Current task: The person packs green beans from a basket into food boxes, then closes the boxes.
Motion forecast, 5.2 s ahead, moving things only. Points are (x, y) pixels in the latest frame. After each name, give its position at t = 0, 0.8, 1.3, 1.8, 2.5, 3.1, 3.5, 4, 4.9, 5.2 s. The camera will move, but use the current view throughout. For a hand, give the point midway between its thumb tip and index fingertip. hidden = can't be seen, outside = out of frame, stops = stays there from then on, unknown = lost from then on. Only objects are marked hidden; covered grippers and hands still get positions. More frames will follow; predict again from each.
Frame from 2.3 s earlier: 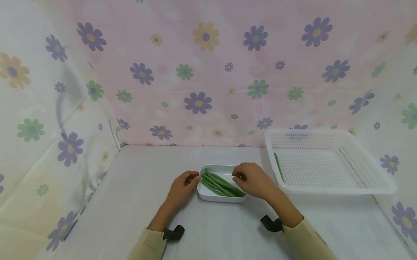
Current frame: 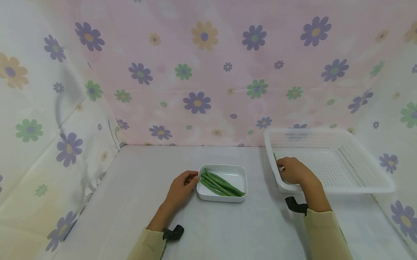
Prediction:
green bean: (278, 167) (278, 167) (279, 168) (284, 162) (279, 155) (260, 159) (248, 164) (234, 170) (223, 180) (223, 181)
right hand: (274, 169) (273, 172) (273, 170) (278, 162) (274, 155) (257, 161) (244, 166) (230, 172) (221, 182) (221, 183)

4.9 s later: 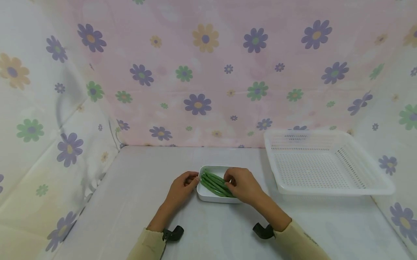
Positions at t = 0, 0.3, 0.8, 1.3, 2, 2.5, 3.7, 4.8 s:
right hand: (221, 183) (221, 185) (226, 176) (245, 161) (272, 151) (272, 158) (272, 170) (270, 166)

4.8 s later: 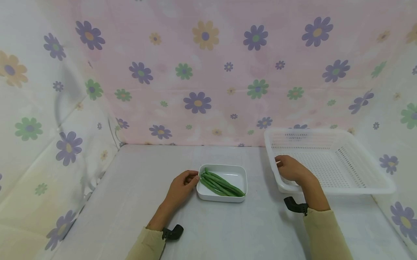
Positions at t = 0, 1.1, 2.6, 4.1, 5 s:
green bean: hidden (277, 162) (241, 166) (220, 180) (224, 181)
right hand: (270, 165) (270, 162) (235, 167) (217, 180) (229, 165)

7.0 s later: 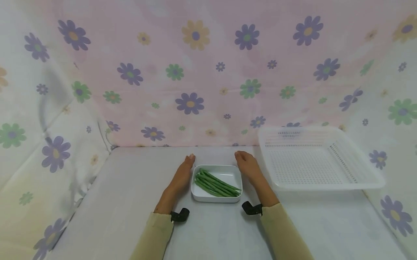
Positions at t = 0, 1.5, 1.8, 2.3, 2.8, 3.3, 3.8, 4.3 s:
clear plastic lid: (216, 156) (215, 148) (216, 149) (215, 150) (217, 171) (216, 176) (218, 178) (217, 181)
left hand: (189, 155) (187, 150) (187, 151) (185, 152) (184, 166) (186, 171) (189, 174) (189, 175)
right hand: (233, 153) (236, 147) (237, 147) (236, 150) (237, 163) (236, 171) (238, 172) (237, 174)

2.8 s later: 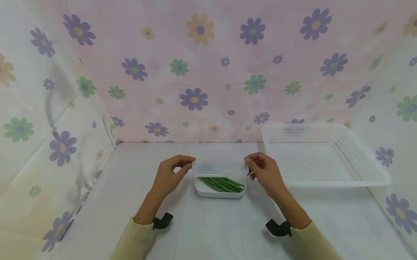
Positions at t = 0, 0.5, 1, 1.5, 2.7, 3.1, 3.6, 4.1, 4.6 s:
clear plastic lid: (220, 168) (220, 172) (221, 174) stops
left hand: (188, 162) (190, 167) (193, 170) (192, 170) (192, 173) (192, 173) (203, 168) (206, 172) (207, 173)
right hand: (241, 160) (240, 167) (241, 168) (241, 171) (240, 172) (240, 172) (229, 169) (226, 173) (224, 174)

